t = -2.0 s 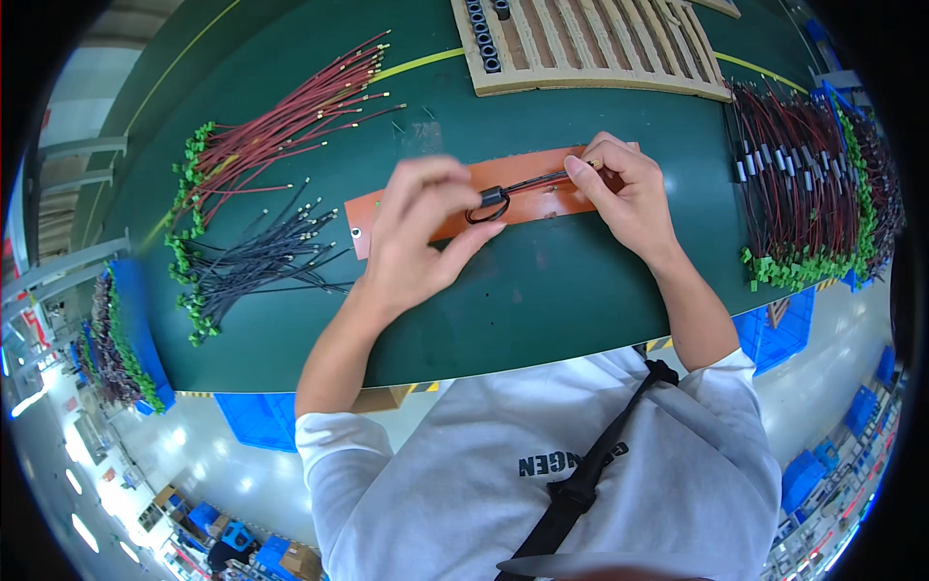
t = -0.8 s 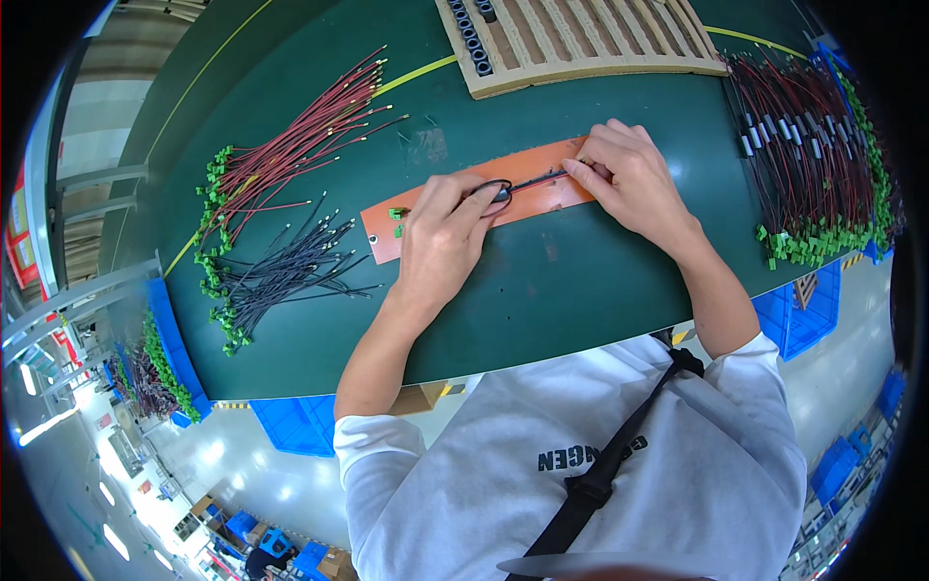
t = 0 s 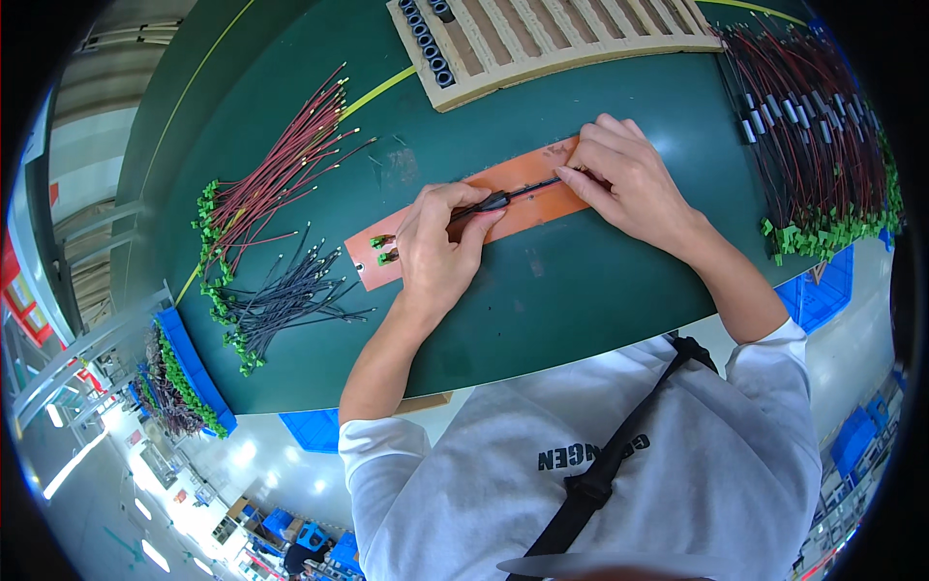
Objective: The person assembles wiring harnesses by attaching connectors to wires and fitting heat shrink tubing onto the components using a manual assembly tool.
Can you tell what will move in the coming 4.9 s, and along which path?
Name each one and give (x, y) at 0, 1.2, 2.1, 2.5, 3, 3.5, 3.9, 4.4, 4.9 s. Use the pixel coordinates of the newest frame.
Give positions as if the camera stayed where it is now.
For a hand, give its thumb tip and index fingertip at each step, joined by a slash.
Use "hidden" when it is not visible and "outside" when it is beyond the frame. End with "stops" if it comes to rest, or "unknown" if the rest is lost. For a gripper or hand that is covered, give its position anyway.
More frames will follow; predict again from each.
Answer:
red and black wire harness with ferrite sleeve and green connectors: (495, 200) (490, 203) (490, 203) (492, 205) (501, 195) (511, 191) (509, 194) stops
left hand: (487, 208)/(469, 193) (464, 217)/(456, 194) (479, 209)/(461, 204) (486, 218)/(475, 221) (492, 209)/(479, 212) (501, 201)/(490, 179) (503, 211)/(493, 178) (503, 213)/(509, 188) (496, 217)/(503, 198)
right hand: (568, 174)/(582, 171) (538, 183)/(559, 182) (540, 183)/(558, 182) (541, 183)/(559, 182) (552, 179)/(568, 180) (558, 175)/(574, 176) (556, 176)/(572, 177) (536, 186)/(554, 185) (534, 186)/(552, 185)

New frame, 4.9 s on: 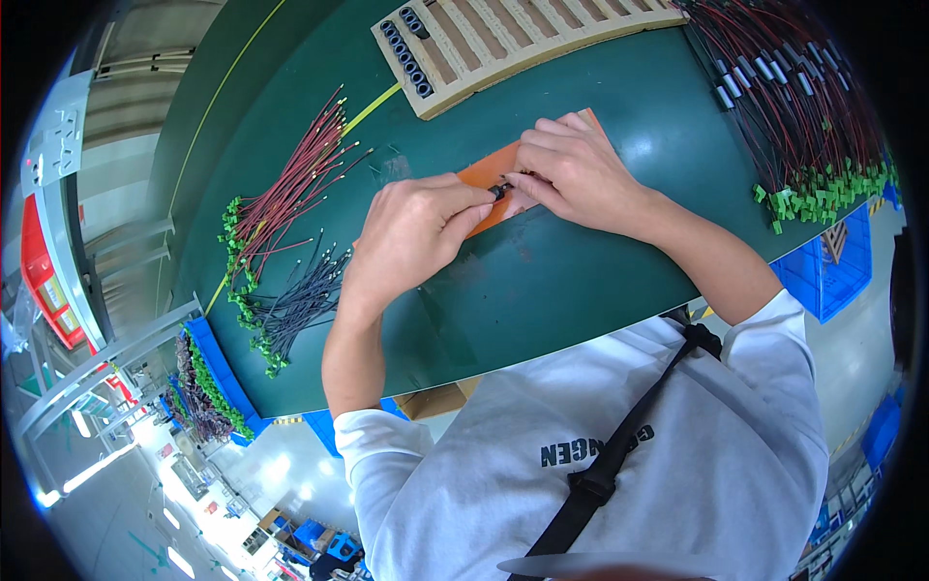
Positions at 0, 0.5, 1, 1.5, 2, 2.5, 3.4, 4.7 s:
left hand: (480, 209)/(485, 191) (479, 180)/(485, 173) (477, 218)/(480, 207) (497, 218)/(486, 188) (490, 200)/(472, 162) (495, 199)/(478, 168) (417, 215)/(417, 195) (550, 145)/(543, 164)
right hand: (516, 178)/(534, 175) (515, 179)/(529, 174) (516, 177)/(532, 173) (521, 175)/(536, 171) (544, 155)/(559, 154) (569, 145)/(584, 146) (570, 144)/(593, 146) (554, 123)/(585, 136)

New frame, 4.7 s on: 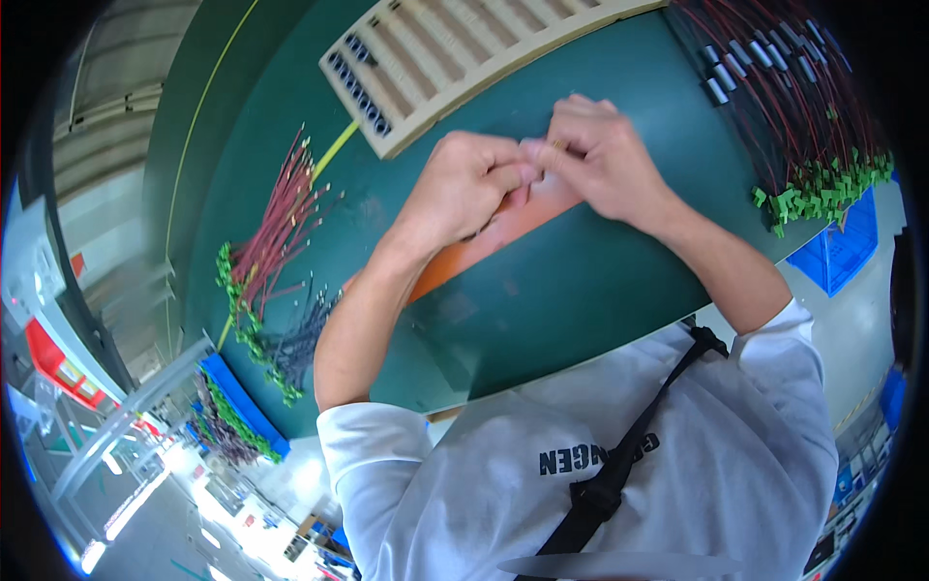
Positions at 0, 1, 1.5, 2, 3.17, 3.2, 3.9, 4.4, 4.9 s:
red and black wire harness with ferrite sleeve and green connectors: (491, 215) (475, 216) (475, 218) (459, 230) (458, 224) (461, 225) (454, 223) (452, 223) (461, 233)
left hand: (530, 168)/(524, 188) (478, 222)/(471, 202) (489, 225)/(479, 196) (472, 234)/(472, 206) (475, 221)/(459, 201) (477, 221)/(463, 203) (479, 228)/(463, 197) (476, 226)/(458, 183) (469, 234)/(467, 197)
right hand: (530, 147)/(566, 153) (542, 151)/(566, 156) (546, 152)/(568, 157) (500, 152)/(479, 152) (486, 187)/(476, 177) (481, 206)/(474, 195) (517, 124)/(485, 135) stops

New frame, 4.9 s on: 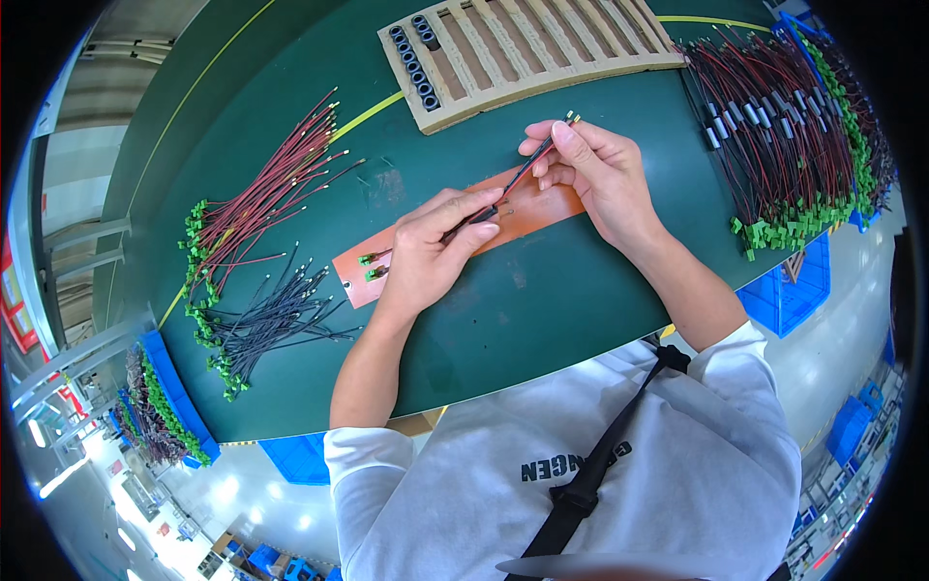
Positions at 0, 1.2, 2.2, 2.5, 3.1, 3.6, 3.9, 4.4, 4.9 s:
red and black wire harness with ferrite sleeve and green connectors: (482, 215) (485, 202) (475, 206) (482, 203) (426, 188) (501, 260) (516, 269) (486, 270) (795, 126)
left hand: (486, 219)/(491, 184) (461, 227)/(454, 208) (460, 216)/(455, 222) (465, 217)/(461, 223) (396, 218)/(397, 201) (497, 252)/(504, 222) (519, 268)/(529, 246) (463, 277)/(461, 254) (456, 250)/(487, 254)
right hand: (562, 127)/(529, 133) (514, 196)/(518, 155) (482, 209)/(500, 177) (493, 215)/(511, 182) (548, 153)/(526, 128) (508, 190)/(493, 216) (535, 150)/(506, 178) (495, 297)/(476, 245) (800, 145)/(804, 132)

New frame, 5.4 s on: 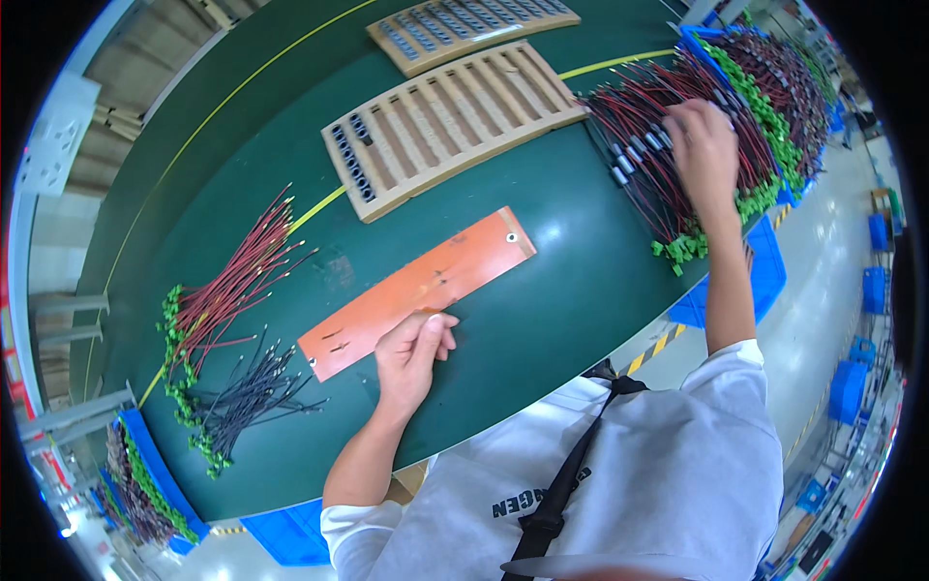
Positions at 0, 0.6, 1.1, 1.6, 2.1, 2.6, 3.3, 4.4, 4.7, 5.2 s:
dark cylindrical ferrite sleeve: (367, 141) (377, 125) hidden hidden hidden (455, 269) (459, 249) (507, 183) (434, 296) (392, 302)
pair of red and black wires with green connectors: hidden hidden (214, 369) (117, 461) (275, 308) (367, 338) (363, 346) (409, 295) (451, 282) (414, 281)
left hand: (432, 319)/(449, 322) (396, 341)/(397, 334) (215, 371)/(212, 365) (116, 436)/(109, 430) (281, 312)/(287, 291) (439, 298)/(441, 296) (424, 288)/(430, 296) (392, 316)/(399, 319) (424, 327)/(428, 331) (362, 364)/(356, 331)
right hand: (668, 122)/(674, 111) (376, 125)/(382, 110) (372, 124)/(374, 116) (369, 120)/(366, 111) (380, 222)/(362, 216) (455, 275)/(423, 251) (461, 260)/(443, 232) (523, 163)/(503, 140) (431, 295)/(424, 291) (391, 303)/(384, 297)

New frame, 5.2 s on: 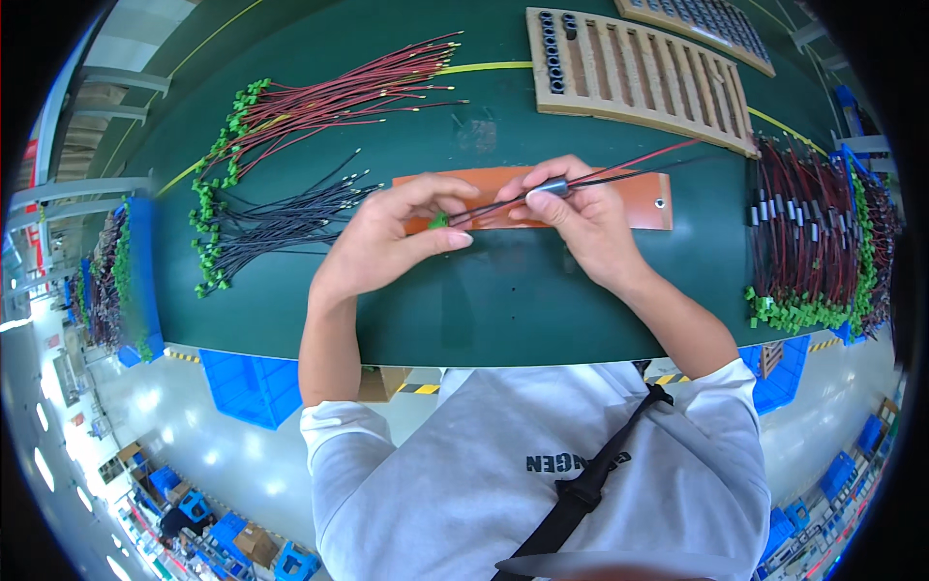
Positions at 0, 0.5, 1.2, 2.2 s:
left hand: (463, 238)/(473, 201) (417, 208)/(425, 185) (414, 202)/(418, 181) (427, 221)/(427, 205)

